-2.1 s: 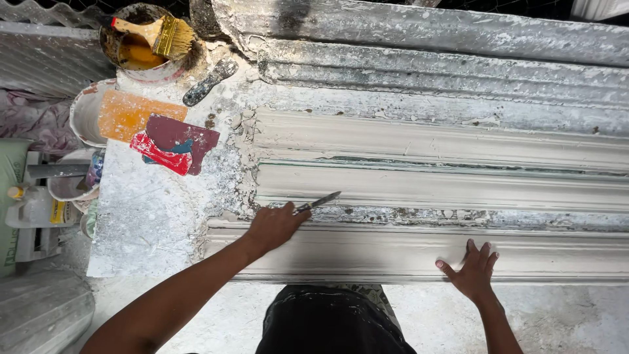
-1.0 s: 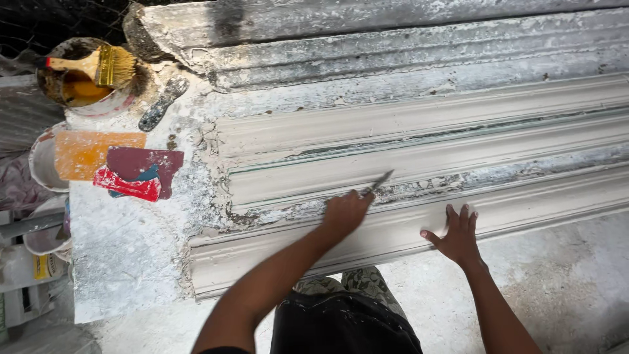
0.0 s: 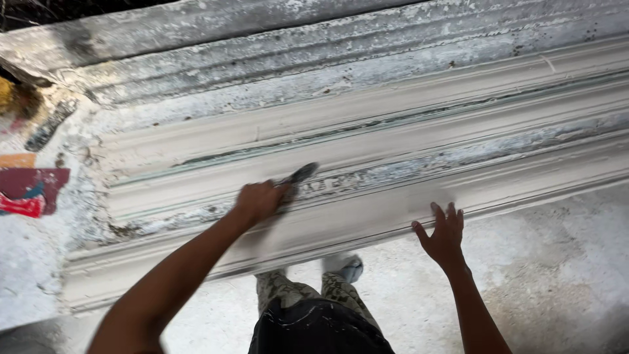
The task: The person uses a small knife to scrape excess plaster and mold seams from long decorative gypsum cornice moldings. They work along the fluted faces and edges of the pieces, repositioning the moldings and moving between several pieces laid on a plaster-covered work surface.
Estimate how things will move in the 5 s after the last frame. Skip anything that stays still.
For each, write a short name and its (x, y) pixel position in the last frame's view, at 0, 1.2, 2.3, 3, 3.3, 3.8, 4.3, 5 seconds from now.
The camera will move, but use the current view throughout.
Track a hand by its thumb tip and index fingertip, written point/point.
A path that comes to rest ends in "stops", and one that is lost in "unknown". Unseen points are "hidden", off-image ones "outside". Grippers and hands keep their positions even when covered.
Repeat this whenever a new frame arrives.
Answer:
small putty knife with purple handle: (293, 179) (378, 167) (526, 130) (542, 137) (606, 123) (596, 127) outside outside
left hand: (285, 201)/(289, 187) (364, 184)/(373, 174) (521, 146)/(518, 141) (536, 152)/(537, 143) (593, 140)/(596, 129) (604, 140)/(597, 133) outside/(620, 128) outside
right hand: (413, 224)/(433, 203) (495, 227)/(508, 208) (627, 165)/(628, 153) outside outside outside outside outside

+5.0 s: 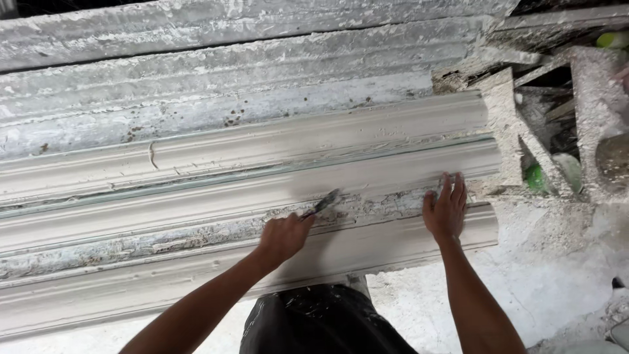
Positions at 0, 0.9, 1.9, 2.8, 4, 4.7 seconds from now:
small putty knife with purple handle: (318, 207) (325, 208) (351, 203) (368, 197) (444, 179) (469, 176)
left hand: (311, 224)/(318, 214) (315, 229)/(324, 218) (331, 223)/(344, 209) (357, 215)/(367, 203) (422, 200)/(426, 192) (450, 196)/(450, 192)
right hand: (429, 192)/(446, 173) (428, 195)/(446, 176) (429, 195)/(446, 177) (427, 194)/(443, 175) (472, 180)/(488, 163) (473, 187)/(488, 164)

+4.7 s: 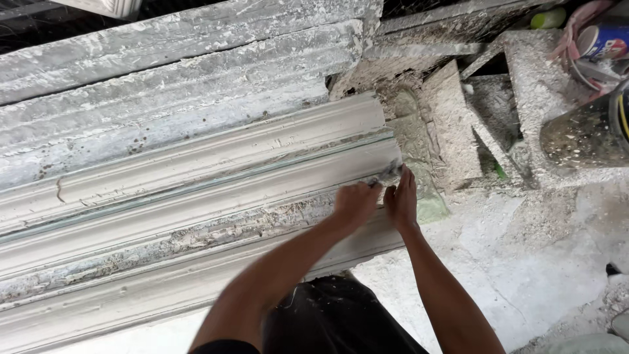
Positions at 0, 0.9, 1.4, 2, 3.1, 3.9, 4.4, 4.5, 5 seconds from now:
small putty knife with purple handle: (380, 177) (234, 243) outside outside outside outside outside outside outside
left hand: (363, 200)/(365, 195) (241, 263)/(224, 243) outside outside outside outside outside outside outside
right hand: (393, 188)/(403, 162) (353, 198)/(357, 178) (139, 293)/(136, 291) outside outside outside outside outside outside

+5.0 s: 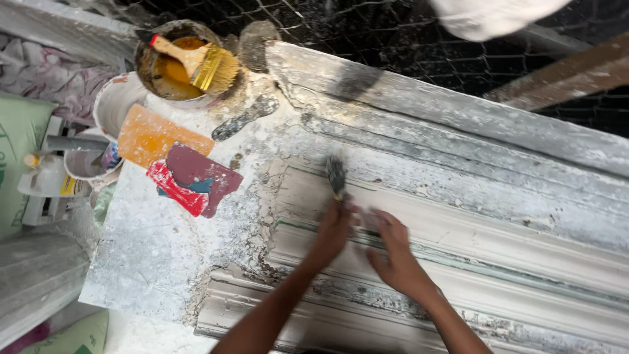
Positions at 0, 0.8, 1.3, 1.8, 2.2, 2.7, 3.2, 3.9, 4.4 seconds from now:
small putty knife with purple handle: (338, 189) (364, 188) (371, 190) (576, 244) (577, 243) outside outside outside outside
left hand: (347, 202)/(353, 198) (343, 181)/(359, 179) (347, 181)/(370, 180) (562, 233)/(557, 230) (563, 238)/(569, 232) outside outside outside outside
right hand: (370, 250)/(373, 215) (517, 272)/(533, 267) (502, 267)/(523, 263) (483, 271)/(509, 260) outside outside outside outside outside

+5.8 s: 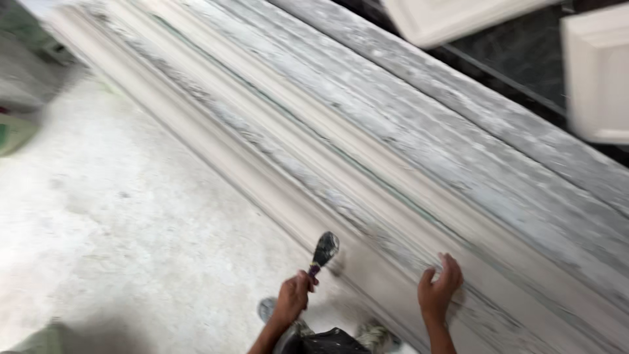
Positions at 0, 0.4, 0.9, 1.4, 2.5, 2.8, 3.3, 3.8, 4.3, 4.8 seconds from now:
small putty knife with purple handle: (319, 259) (184, 244) (159, 197) (157, 83) (164, 28) (165, 30) (151, 19) (149, 35) (148, 22) (153, 23)
left hand: (304, 269)/(313, 284) (186, 260)/(179, 247) (163, 211)/(155, 199) (162, 95)/(152, 83) (168, 34)/(158, 33) (171, 36)/(157, 32) (159, 22)/(148, 17) (142, 39)/(145, 39) (132, 24)/(144, 25) (140, 28)/(150, 32)
right hand: (433, 264)/(442, 251) (291, 212)/(290, 199) (240, 149)/(246, 155) (244, 83)/(259, 70) (263, 106)/(291, 97) (260, 104)/(289, 96) (256, 101)/(286, 93) (253, 92)/(279, 85) (208, 124)/(227, 122) (204, 120)/(224, 118)

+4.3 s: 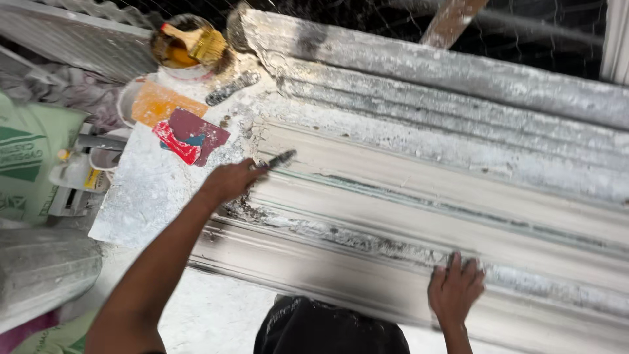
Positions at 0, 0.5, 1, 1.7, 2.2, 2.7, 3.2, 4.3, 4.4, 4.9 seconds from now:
small putty knife with purple handle: (271, 164) (267, 158) (285, 165) (321, 175) (334, 177) (338, 179) (370, 182) (452, 207) (493, 217) (480, 211)
left hand: (255, 180)/(267, 171) (257, 175)/(268, 171) (259, 176)/(273, 173) (299, 183)/(309, 181) (315, 185)/(328, 182) (323, 189)/(337, 183) (352, 197)/(364, 187) (440, 220)/(446, 213) (487, 228)/(476, 226) (466, 217)/(469, 212)
right hand: (440, 270)/(458, 256) (432, 267)/(449, 252) (432, 273)/(449, 258) (432, 275)/(448, 259) (429, 272)/(446, 257) (427, 271)/(445, 256) (439, 281)/(454, 266) (549, 295)/(576, 287) (552, 294)/(578, 287) (545, 290)/(569, 284)

